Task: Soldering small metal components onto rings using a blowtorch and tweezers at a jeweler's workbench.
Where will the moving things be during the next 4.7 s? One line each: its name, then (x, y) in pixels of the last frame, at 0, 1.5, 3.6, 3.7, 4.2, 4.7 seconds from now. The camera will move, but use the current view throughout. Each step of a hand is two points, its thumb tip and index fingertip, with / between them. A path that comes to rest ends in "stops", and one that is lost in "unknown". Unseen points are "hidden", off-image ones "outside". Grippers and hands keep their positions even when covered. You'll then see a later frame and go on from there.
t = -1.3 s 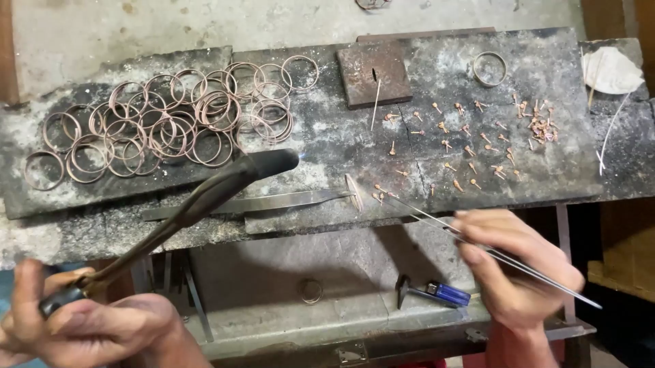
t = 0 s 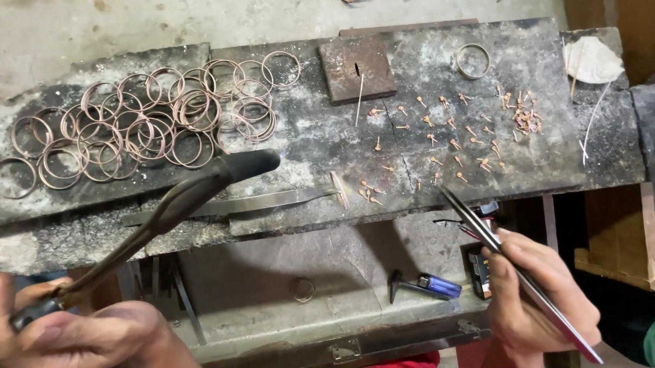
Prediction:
brass blowtorch with black nozzle: (146, 235) (138, 226) (136, 223) (131, 221) (132, 217) (133, 216)
long steel tweezers: (520, 274) (628, 101) hidden hidden hidden hidden
left hand: (41, 335)/(66, 315) (20, 327)/outside (11, 324)/outside (9, 329)/outside stops
right hand: (501, 255)/(508, 242) (635, 132)/(623, 139) unknown

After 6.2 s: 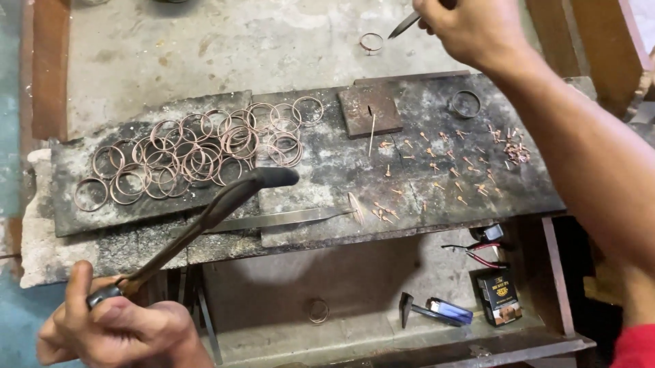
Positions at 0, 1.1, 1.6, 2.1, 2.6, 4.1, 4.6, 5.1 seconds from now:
brass blowtorch with black nozzle: (190, 233) (194, 232) (198, 238) (172, 211) (192, 214) (172, 231) (224, 258) (250, 261)
long steel tweezers: (411, 19) hidden (571, 196) (462, 243) (492, 258) (460, 239) (460, 249) (457, 248)
left hand: (97, 315)/(80, 265) (106, 308)/(84, 262) (101, 323)/(84, 271) (110, 294)/(79, 268) (132, 296)/(101, 270) (108, 307)/(76, 285) (124, 320)/(97, 284) (138, 329)/(101, 281)

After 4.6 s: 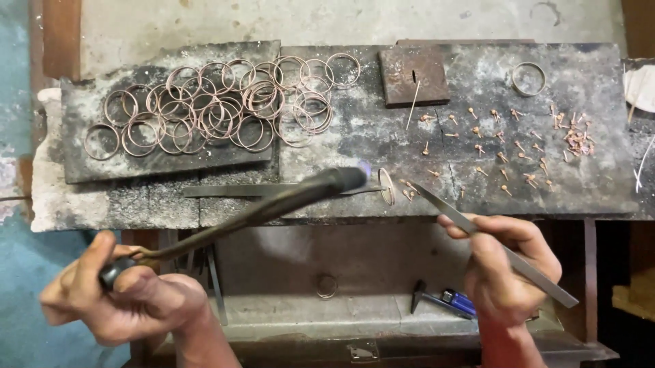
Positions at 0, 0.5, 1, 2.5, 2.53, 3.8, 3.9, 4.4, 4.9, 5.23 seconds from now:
brass blowtorch with black nozzle: (235, 225) (264, 232) (265, 234) (265, 241) (265, 242) (271, 244) (268, 243) (266, 247) stops
long steel tweezers: (491, 243) (488, 242) (486, 243) (484, 243) (485, 243) (477, 244) stops
tiny copper stud: (406, 183) (406, 184) (405, 184) hidden hidden (395, 188) stops
left hand: (125, 280)/(101, 238) (139, 293)/(103, 236) (143, 293)/(107, 237) (140, 298)/(91, 241) (141, 299)/(90, 242) (141, 293)/(104, 237) (144, 291)/(101, 238) (143, 299)/(106, 246) (154, 306)/(157, 267) (151, 303)/(136, 254)
right hand: (477, 237)/(481, 223) (468, 238)/(480, 228) (472, 237)/(473, 215) (462, 238)/(469, 226) stops

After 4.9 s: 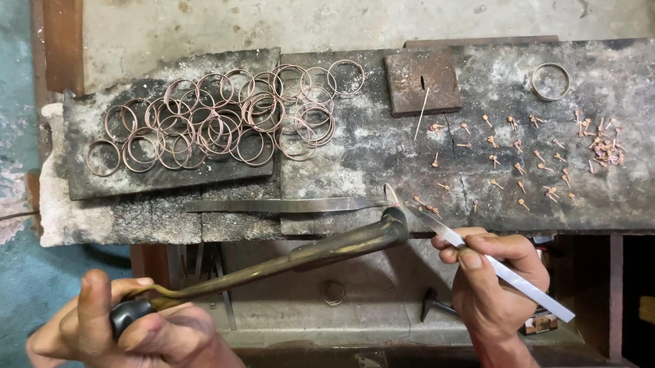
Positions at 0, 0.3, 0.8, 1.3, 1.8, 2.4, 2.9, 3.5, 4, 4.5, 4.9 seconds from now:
brass blowtorch with black nozzle: (264, 269) (265, 269) (267, 269) (267, 269) (271, 269) (270, 267) (226, 247) (210, 235) (209, 237) (193, 198) (267, 95)
left hand: (147, 334)/(148, 296) (143, 331)/(129, 279) (137, 330)/(98, 272) (149, 335)/(151, 293) (140, 327)/(100, 272) (140, 326)/(101, 271) (114, 340)/(44, 289) (108, 310)/(53, 267) (106, 307)/(54, 267) (109, 273)/(85, 235) (242, 192)/(210, 182)
right hand: (467, 257)/(476, 248) (468, 257)/(477, 246) (467, 258)/(476, 247) (467, 257)/(476, 246) (467, 257)/(476, 245) (466, 256)/(476, 247) (466, 256)/(476, 247) (489, 256)/(491, 242) (488, 267)/(493, 251) (483, 258)/(492, 241) (453, 247)/(456, 235)

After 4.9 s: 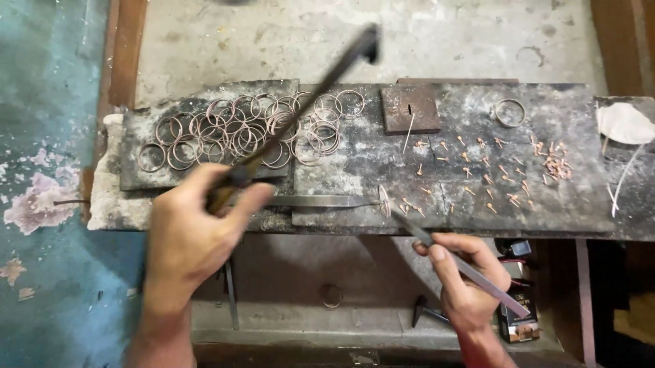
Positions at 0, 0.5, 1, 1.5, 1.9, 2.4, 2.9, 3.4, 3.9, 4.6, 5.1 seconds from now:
brass blowtorch with black nozzle: (292, 123) (379, 133) (382, 133) (383, 138) (385, 139) (386, 139) (386, 147) (328, 129) (223, 202) (284, 238) (286, 235)
long steel tweezers: (461, 264) (452, 255) (434, 263) (423, 297) (460, 253) (459, 246) (463, 255) (516, 235) (492, 170) (470, 240) (471, 243)
left hand: (268, 194)/(242, 187) (326, 216)/(313, 194) (321, 214)/(313, 196) (325, 218)/(313, 200) (325, 220)/(315, 201) (326, 220)/(315, 204) (327, 220)/(314, 203) (281, 214)/(247, 198) (157, 277)/(144, 245) (195, 279)/(169, 231) (196, 272)/(165, 225)
right hand: (435, 248)/(437, 239) (417, 237)/(427, 222) (416, 243)/(426, 233) (409, 279)/(418, 271) (434, 238)/(432, 233) (434, 231)/(431, 228) (442, 240)/(437, 237) (482, 214)/(489, 203) (455, 161)/(458, 156) (456, 241)/(465, 228) (459, 242)/(468, 231)

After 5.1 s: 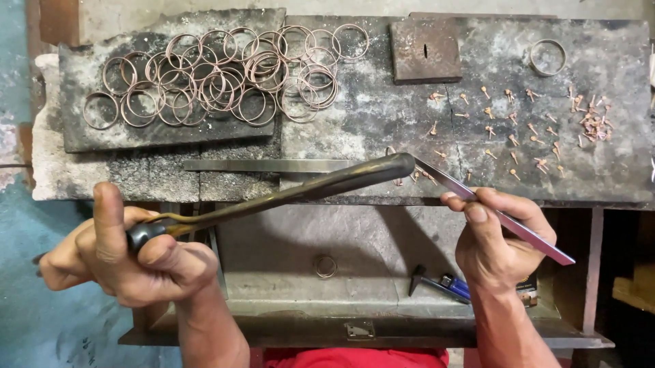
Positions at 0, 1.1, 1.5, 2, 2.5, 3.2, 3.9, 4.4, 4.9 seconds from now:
brass blowtorch with black nozzle: (268, 199) (273, 199) (273, 199) (267, 192) (219, 159) (261, 212) (265, 223) (207, 161) (218, 171)
long steel tweezers: (489, 209) (492, 212) (491, 211) (491, 209) (523, 138) (459, 274) (446, 289) (534, 241) (515, 251)
left hand: (149, 248)/(105, 186) (150, 238)/(112, 179) (155, 235)/(117, 176) (147, 235)/(109, 178) (114, 223)/(78, 175) (148, 255)/(116, 199) (146, 269)/(113, 207) (119, 243)/(75, 191) (140, 229)/(95, 196)
right hand: (474, 208)/(486, 195) (474, 212)/(487, 199) (474, 212)/(486, 199) (476, 210)/(488, 197) (478, 119)/(484, 111) (441, 262)/(454, 251) (425, 264)/(433, 261) (498, 226)/(502, 218) (476, 232)/(485, 225)

